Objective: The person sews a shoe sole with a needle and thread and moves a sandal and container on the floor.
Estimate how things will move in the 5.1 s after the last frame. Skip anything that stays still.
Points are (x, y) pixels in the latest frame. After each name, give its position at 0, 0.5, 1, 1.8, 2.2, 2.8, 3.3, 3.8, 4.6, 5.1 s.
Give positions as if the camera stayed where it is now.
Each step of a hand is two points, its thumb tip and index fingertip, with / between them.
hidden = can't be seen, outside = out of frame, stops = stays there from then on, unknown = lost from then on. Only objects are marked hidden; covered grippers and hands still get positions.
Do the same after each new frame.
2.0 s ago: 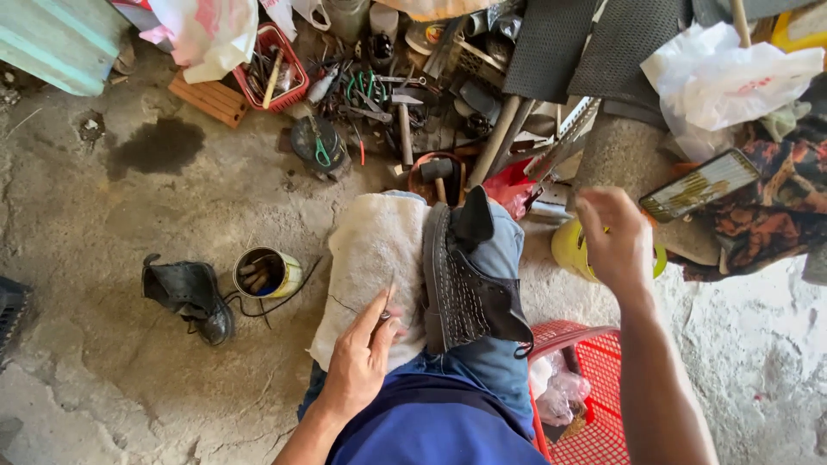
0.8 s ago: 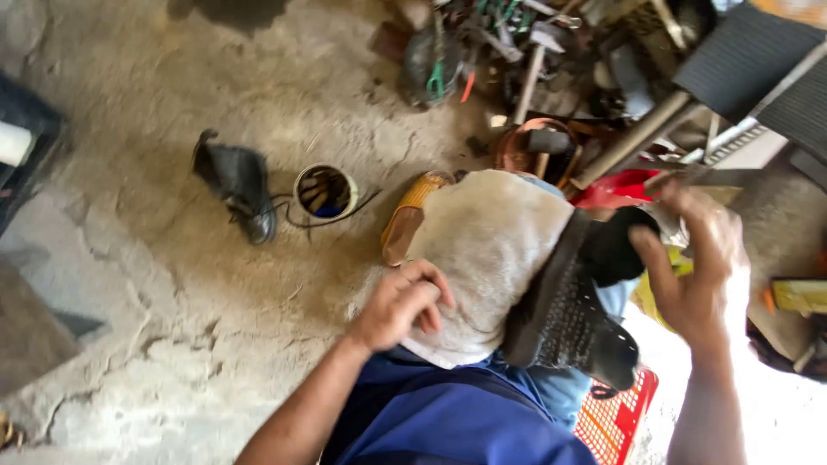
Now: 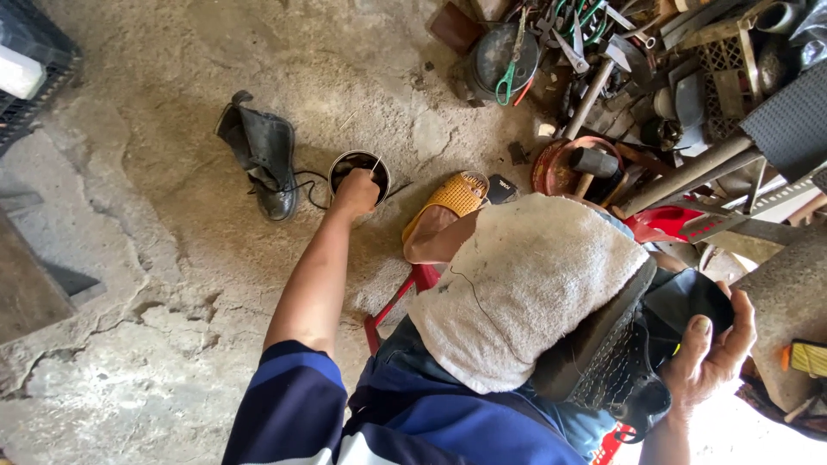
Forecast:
black boot with white stitching: (627, 346) (626, 345) (625, 346) (630, 344) (627, 343) (623, 340) (607, 341) (593, 324) (487, 305) (504, 305)
stitching awl needle: (371, 174) (372, 174) (375, 181) (346, 200) (344, 202) (333, 213) (365, 251) (496, 307) (452, 303) (440, 301)
yellow tin can of tools: (359, 177) (359, 177) (359, 179) (373, 195) (369, 194) (360, 187) stops
left hand: (367, 188)/(375, 184) (363, 189)/(372, 165) (371, 193)/(380, 197) (353, 209)/(340, 186) (349, 207)/(332, 185) (345, 213)/(317, 205) (372, 258)/(376, 242) (500, 322)/(508, 299) (458, 316)/(457, 321) (453, 296)/(456, 300)
right hand: (705, 323)/(739, 296) (704, 317)/(737, 294) (701, 317)/(732, 292) (703, 312)/(730, 289) (708, 316)/(733, 293) (711, 321)/(745, 300) (683, 398)/(669, 381) (594, 400)/(606, 408) (519, 436)/(541, 411) (539, 395)/(542, 371)

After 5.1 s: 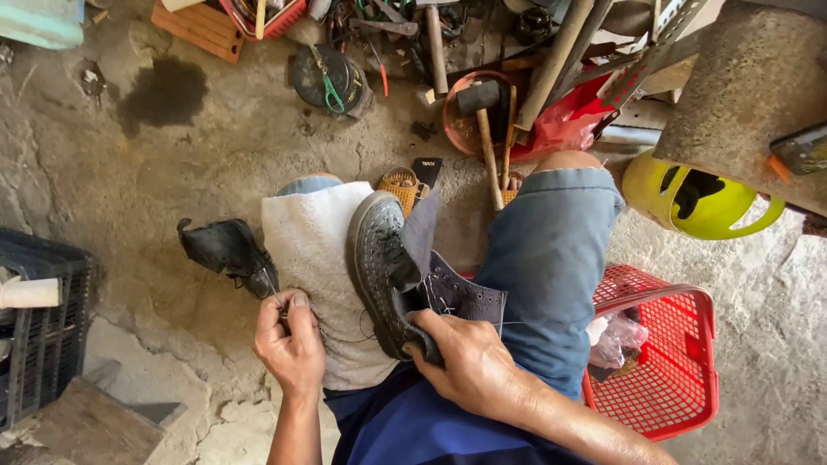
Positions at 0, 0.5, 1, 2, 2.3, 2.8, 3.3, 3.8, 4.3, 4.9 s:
black boot with white stitching: (407, 278) (471, 236) (517, 249) (486, 235) (489, 236) (491, 236) (488, 235) (482, 229) (481, 219) (476, 272)
stitching awl needle: (284, 310) (330, 308) (417, 334) (351, 337) (432, 322) (439, 310) (443, 307) (440, 303) (449, 299) (416, 302)
left hand: (296, 300)/(307, 302) (349, 302)/(353, 277) (440, 357)/(440, 344) (362, 352)/(369, 318) (413, 354)/(432, 326) (415, 348)/(441, 313) (420, 352)/(440, 316) (421, 340)/(436, 308) (434, 331)/(448, 296) (391, 317)/(410, 302)
right hand: (411, 349)/(409, 326) (478, 303)/(488, 306) (522, 281)/(528, 280) (491, 286)/(497, 288) (487, 286)/(490, 285) (483, 278)/(484, 286) (471, 304)/(478, 290) (465, 298)/(469, 288) (470, 289)/(475, 282) (531, 282)/(505, 265)

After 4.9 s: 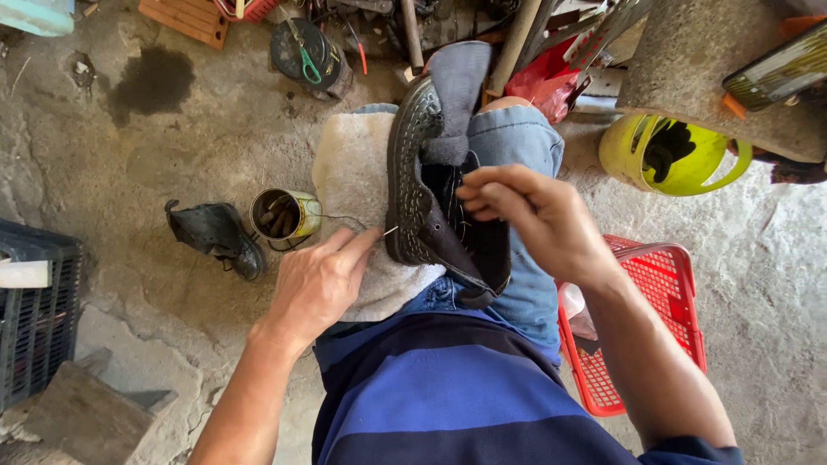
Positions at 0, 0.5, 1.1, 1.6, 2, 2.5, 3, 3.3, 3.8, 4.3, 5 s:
black boot with white stitching: (437, 187) (444, 197) (446, 193) (442, 194) (446, 195) (446, 193) (446, 195) (444, 195) (447, 193) (450, 196) (456, 197)
stitching awl needle: (386, 234) (386, 232) (392, 229) (394, 229) (395, 229) (394, 233) (393, 238) (391, 240) (336, 263) (312, 278) (403, 275)
black sewing thread: (349, 218) (349, 218) (349, 218) (349, 218) (349, 218) (349, 218) (349, 218) (349, 218) (370, 230) (365, 227) (363, 228)
left hand: (362, 247)/(381, 235) (359, 246)/(383, 236) (374, 243)/(385, 237) (368, 241)/(387, 235) (375, 242)/(388, 241) (387, 233)/(394, 230) (377, 246)/(385, 241) (388, 253)/(383, 242) (372, 260)/(325, 233) (344, 275)/(311, 264) (411, 271)/(415, 257)
right hand: (487, 192)/(464, 180) (480, 231)/(473, 237) (467, 204)/(455, 192) (436, 235)/(434, 218) (441, 242)/(436, 222) (429, 246)/(427, 230) (450, 250)/(450, 239) (444, 253)/(446, 245) (458, 239)/(460, 235) (478, 213)/(458, 202) (503, 234)/(493, 215)

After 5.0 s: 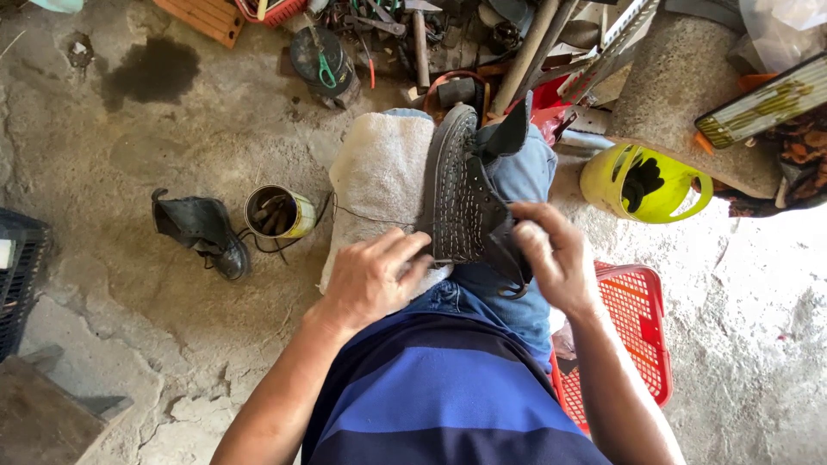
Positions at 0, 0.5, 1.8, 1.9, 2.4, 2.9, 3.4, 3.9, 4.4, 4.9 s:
black boot with white stitching: (472, 194) (468, 190) (480, 193) (480, 193) (480, 193) (488, 193) (482, 196) (468, 192) (463, 189) (458, 188)
stitching awl needle: (420, 262) (407, 274) (341, 293) (284, 298) (417, 259) (457, 276) (445, 270) (397, 270) (403, 271) (370, 246)
black sewing thread: (377, 220) (377, 220) (423, 245) (430, 240) (367, 244) (377, 256) (366, 252) (370, 220) stops
left hand: (428, 258)/(432, 246) (430, 279)/(422, 285) (380, 297)/(368, 313) (324, 299)/(330, 316) (436, 251)/(429, 214) (455, 255)/(449, 264) (449, 252)/(445, 255) (432, 268)/(409, 228) (429, 261)/(417, 225) (367, 254)/(380, 230)
right hand: (518, 227)/(507, 211) (448, 262)/(475, 213) (526, 223)/(534, 226) (544, 214)/(551, 226) (710, 177)/(683, 202) (620, 193)/(613, 216) (619, 190)/(591, 202) (491, 222)/(486, 224) (462, 249)/(472, 247) (425, 245)/(450, 219)

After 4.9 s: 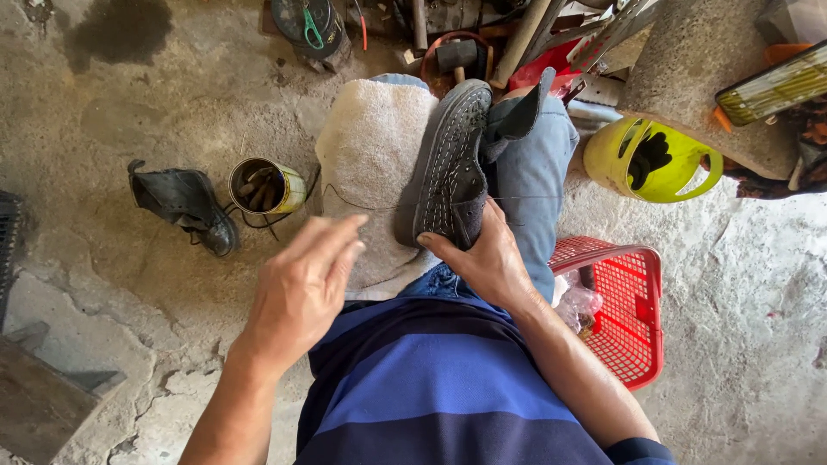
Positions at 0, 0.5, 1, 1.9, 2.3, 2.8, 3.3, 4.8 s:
black boot with white stitching: (455, 171) (458, 172) (455, 170) (457, 157) (440, 173) (438, 170) (447, 178) (464, 180)
stitching awl needle: (358, 238) (405, 220) (405, 215) (418, 200) hidden hidden hidden hidden
black sewing thread: (362, 205) (362, 205) (362, 205) (362, 205) (526, 173) (325, 202) (325, 198) hidden
left hand: (355, 247)/(370, 220) (376, 249)/(399, 225) (373, 245)/(400, 221) (394, 215)/(422, 200) (352, 229)/(388, 205) (357, 231)/(389, 218) (362, 230)/(395, 213) (381, 210)/(411, 204)
right hand: (418, 234)/(446, 205) (416, 236)/(442, 209) (417, 236)/(438, 204) (425, 224)/(438, 197) (616, 172)/(615, 170) (465, 189)/(470, 205) (462, 210)/(470, 217) (462, 197)/(462, 190)

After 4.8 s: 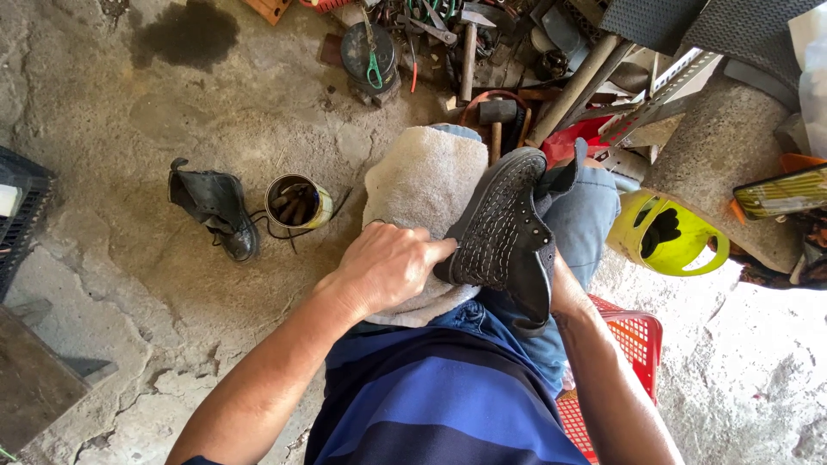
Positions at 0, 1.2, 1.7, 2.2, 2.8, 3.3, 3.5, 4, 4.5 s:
stitching awl needle: hidden (434, 256) (356, 254) (398, 266) (374, 252) (451, 280) (425, 290) (430, 308) (440, 263)
black sewing thread: hidden (393, 228) (408, 249) (443, 255) (435, 247) (410, 232) (419, 234) (419, 235) (444, 245)
left hand: (431, 249)/(456, 248) (448, 273)/(405, 254) (387, 272)/(343, 261) (431, 261)/(437, 259) (401, 239)/(412, 238) (444, 270)/(441, 276) (447, 297)/(427, 305) (450, 301)/(419, 323) (419, 255)/(436, 236)
right hand: (501, 247)/(500, 239) (509, 268)/(503, 257) (508, 266)/(512, 237) (522, 254)/(518, 241) (525, 269)/(525, 262) (563, 257)/(550, 222) (469, 318)/(549, 220) (443, 285)/(518, 206) (547, 258)/(543, 246)

